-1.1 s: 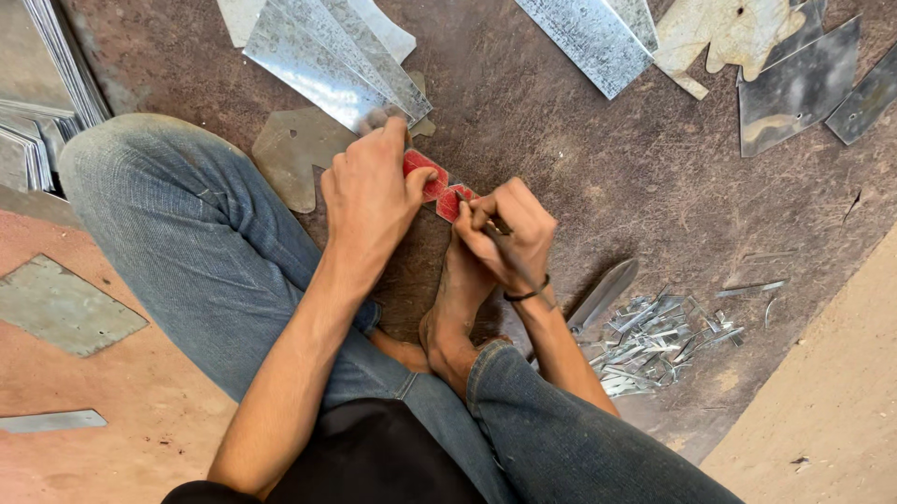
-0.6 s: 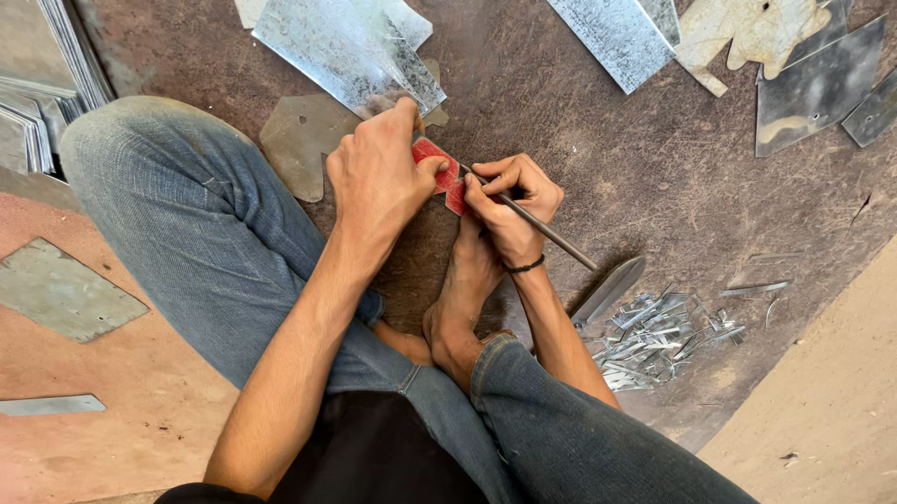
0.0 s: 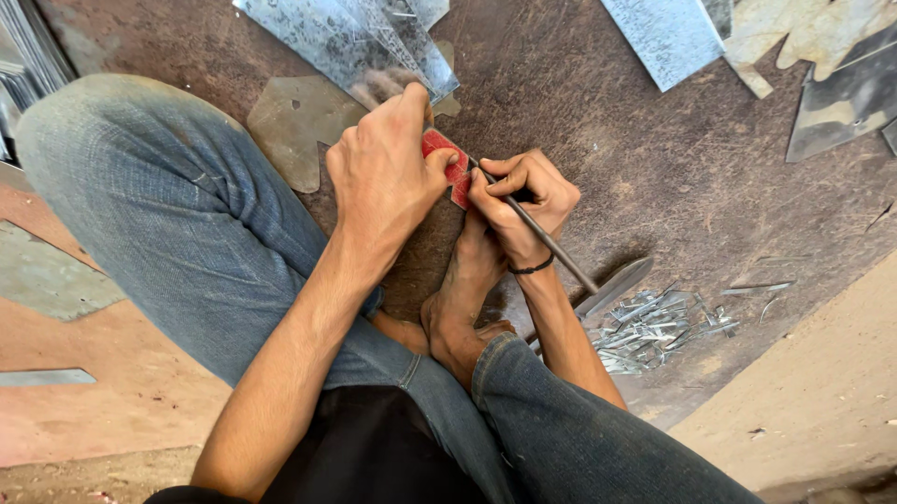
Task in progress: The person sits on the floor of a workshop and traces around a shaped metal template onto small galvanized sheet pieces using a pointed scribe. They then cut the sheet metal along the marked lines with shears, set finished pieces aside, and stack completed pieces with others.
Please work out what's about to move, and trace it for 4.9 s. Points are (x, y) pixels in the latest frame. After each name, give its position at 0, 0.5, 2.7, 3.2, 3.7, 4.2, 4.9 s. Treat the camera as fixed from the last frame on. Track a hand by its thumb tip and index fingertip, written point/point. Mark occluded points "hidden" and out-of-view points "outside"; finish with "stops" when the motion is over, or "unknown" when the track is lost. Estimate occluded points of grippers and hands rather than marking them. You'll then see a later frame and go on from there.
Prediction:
red metal template: (451, 168) (456, 175) hidden (434, 229) (497, 138) (494, 210) (497, 218)
pointed metal scribe: (537, 228) (561, 213) (659, 194) (683, 188) stops
small galvanized sheet piece: (462, 161) (467, 170) (416, 40) stops
small galvanized sheet piece: (663, 34) (663, 34) (663, 34) (634, 14) (542, 184) (502, 229) (513, 237)
right hand: (476, 175)/(492, 185) (492, 186)/(511, 189) (655, 176)/(725, 159) (643, 85)/(720, 38) (615, 171)/(620, 155) (553, 225)/(561, 184) (542, 250)/(564, 202)

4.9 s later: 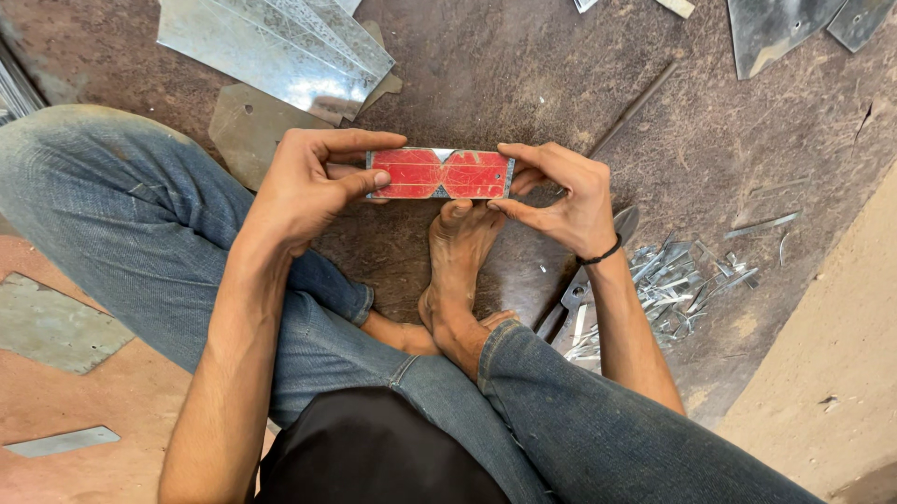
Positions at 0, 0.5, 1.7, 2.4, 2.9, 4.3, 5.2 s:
red metal template: (440, 174) (441, 175) (403, 172) (392, 170) (395, 174) (406, 175) (202, 79)
pointed metal scribe: (625, 116) (625, 116) (504, 187) (475, 194) (511, 155) (437, 262) (598, 134)
small galvanized sheet piece: (440, 171) (441, 173) (412, 171) (403, 173) (410, 172) (418, 177) (263, 87)
left hand: (390, 181)/(401, 138) (389, 179)/(400, 140) (387, 155)/(351, 145) (381, 151)/(343, 143) (382, 162)/(345, 140) (368, 170)/(354, 133) (162, 71)/(99, 39)
right hand: (496, 201)/(502, 144) (494, 201)/(503, 144) (433, 167)/(454, 176) (417, 175)/(439, 178) (443, 158)/(466, 165) (409, 222)/(428, 234) (599, 140)/(636, 124)

